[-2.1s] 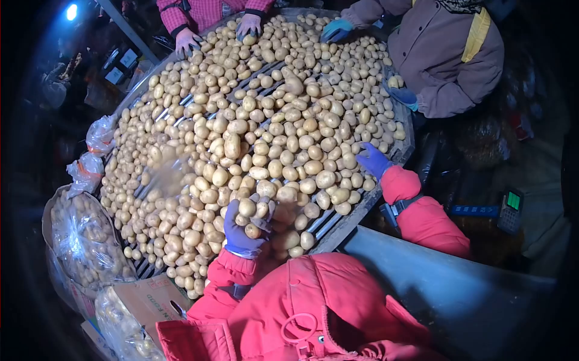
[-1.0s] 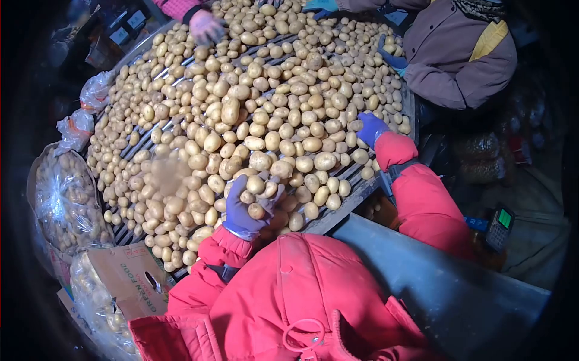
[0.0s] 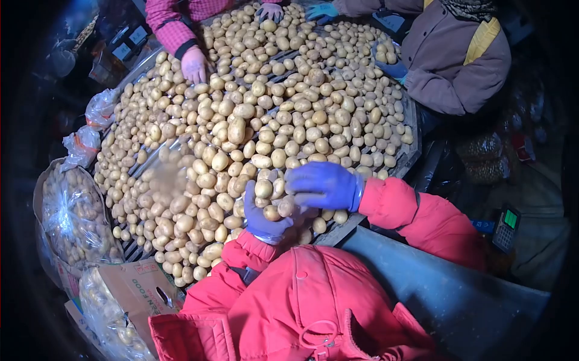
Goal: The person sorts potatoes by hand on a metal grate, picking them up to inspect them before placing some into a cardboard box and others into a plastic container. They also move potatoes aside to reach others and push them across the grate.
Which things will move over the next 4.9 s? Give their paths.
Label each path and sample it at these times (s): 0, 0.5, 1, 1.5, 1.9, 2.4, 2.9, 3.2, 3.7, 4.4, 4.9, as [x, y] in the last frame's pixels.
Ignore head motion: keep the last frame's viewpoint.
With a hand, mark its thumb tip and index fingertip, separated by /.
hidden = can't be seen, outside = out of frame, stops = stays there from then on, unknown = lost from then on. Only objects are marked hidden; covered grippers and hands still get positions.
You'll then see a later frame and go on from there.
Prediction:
handful of small potatoes: [274, 198] [279, 198] [263, 198] [264, 202] [271, 219] [325, 289] [353, 307] [375, 321] hidden hidden hidden
left hand: [267, 192]/[282, 183] [254, 184]/[279, 173] [234, 186]/[262, 172] [242, 184]/[266, 182] [242, 194]/[271, 193] [303, 252]/[330, 262] [366, 295]/[357, 299] [379, 303]/[371, 305] [256, 274]/[254, 256] [227, 302]/[219, 288] [266, 284]/[244, 259]
right hand: [301, 196]/[290, 184] [349, 131]/[347, 112] [362, 155]/[357, 142] [367, 176]/[358, 155] [390, 195]/[396, 181] [385, 284]/[389, 279] [348, 315]/[351, 311] [350, 326]/[352, 323] [349, 303]/[353, 295] [276, 250]/[274, 234] [272, 253]/[272, 240]

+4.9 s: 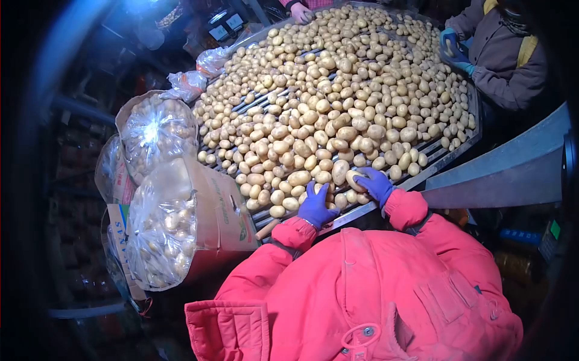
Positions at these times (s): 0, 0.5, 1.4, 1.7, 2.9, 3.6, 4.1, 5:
large oval potato: [356, 180] [339, 175] [342, 190] [353, 205] hidden hidden hidden hidden
oval yellow potato: [325, 211] [327, 210] [301, 194] [326, 200] [325, 197] hidden hidden hidden
large oblong potato: [340, 171] [332, 172] [315, 172] [344, 186] hidden hidden hidden hidden
handful of large potatoes: hidden hidden hidden hidden hidden [356, 178] [363, 181] [423, 266]
left hand: [339, 212]/[327, 183] [332, 213]/[324, 183] [302, 181]/[311, 164] [330, 181]/[335, 175] [326, 182]/[335, 183] [307, 184]/[297, 171] [328, 189]/[323, 172] [313, 169]/[315, 165]
right hand: [355, 177]/[355, 170] [337, 185]/[331, 166] [333, 174]/[325, 172] [343, 185]/[334, 186] [431, 223]/[422, 221] [359, 186]/[356, 169] [354, 173]/[356, 169] [430, 264]/[422, 252]

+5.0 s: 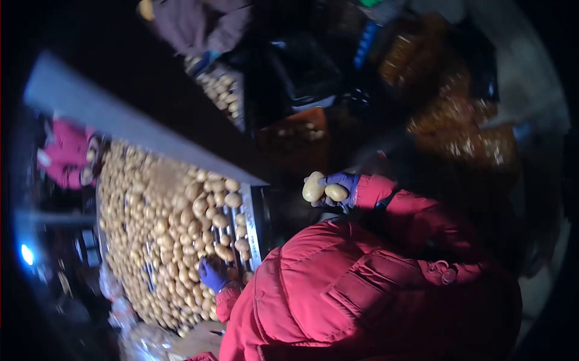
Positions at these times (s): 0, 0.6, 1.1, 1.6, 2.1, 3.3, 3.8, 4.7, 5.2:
handful of large potatoes: [322, 189] [448, 188] hidden hidden hidden hidden hidden hidden hidden
left hand: [205, 260]/[204, 255] [202, 216]/[201, 211] [190, 241]/[185, 238] [207, 249]/[180, 248] [207, 213]/[175, 206] [153, 164]/[149, 162] [160, 147]/[161, 146] [166, 150]/[166, 149] [148, 164]/[151, 162]
right hand: [320, 182]/[308, 186] [426, 178]/[426, 179] [346, 148]/[342, 150] [263, 134]/[258, 125] [228, 137]/[220, 133] [220, 137]/[212, 132] stops

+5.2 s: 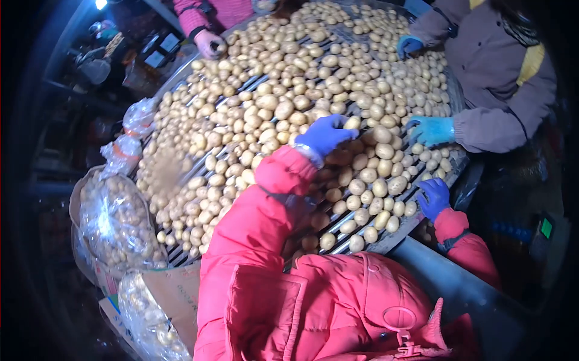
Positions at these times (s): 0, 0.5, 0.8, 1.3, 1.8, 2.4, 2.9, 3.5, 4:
small round potato: hidden hidden hidden hidden [229, 151] [264, 203] [308, 271] [376, 302] [402, 312]
left hand: [350, 131]/[348, 124] [243, 160]/[237, 154] [261, 151]/[259, 149] [234, 150]/[228, 139] [230, 142]/[228, 143] [256, 187]/[257, 163] [309, 259]/[316, 255] [383, 321]/[390, 313] [358, 284]/[368, 283]
right hand: [418, 194]/[420, 184] [418, 196]/[419, 185] [419, 195]/[419, 185] [419, 195]/[419, 186] [419, 195]/[419, 186] [420, 195]/[420, 187] [427, 221]/[431, 214] [397, 292]/[382, 286] [397, 313]/[402, 306]

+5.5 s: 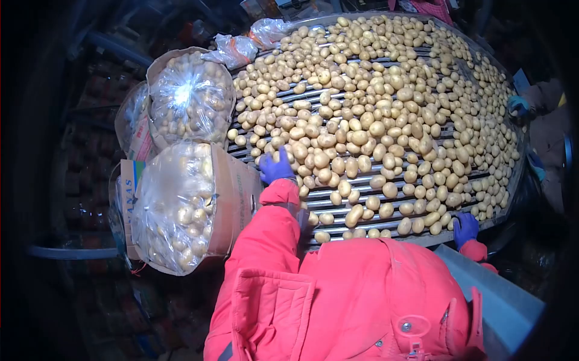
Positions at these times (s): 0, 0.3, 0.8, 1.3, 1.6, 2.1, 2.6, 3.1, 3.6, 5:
left hand: [289, 150]/[274, 152] [325, 134]/[308, 132] [411, 153]/[408, 138] [272, 153]/[262, 147] [273, 155]/[259, 148] [261, 129]/[254, 122] [320, 104]/[320, 93] [427, 130]/[434, 122] [357, 99]/[345, 97] [297, 145]/[288, 128]

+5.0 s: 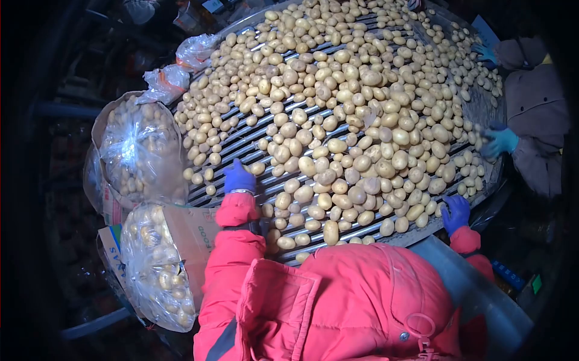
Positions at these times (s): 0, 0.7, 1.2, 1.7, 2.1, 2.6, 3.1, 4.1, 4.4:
oval tan potato: hidden hidden [258, 233] [264, 267] hidden hidden hidden hidden hidden
left hand: [251, 173]/[237, 157] [358, 199]/[355, 174] [239, 234]/[268, 219] [268, 261]/[266, 258] [285, 243]/[260, 229] [290, 223]/[282, 210] [301, 200]/[294, 192] [257, 240]/[251, 235] [258, 234]/[242, 236]

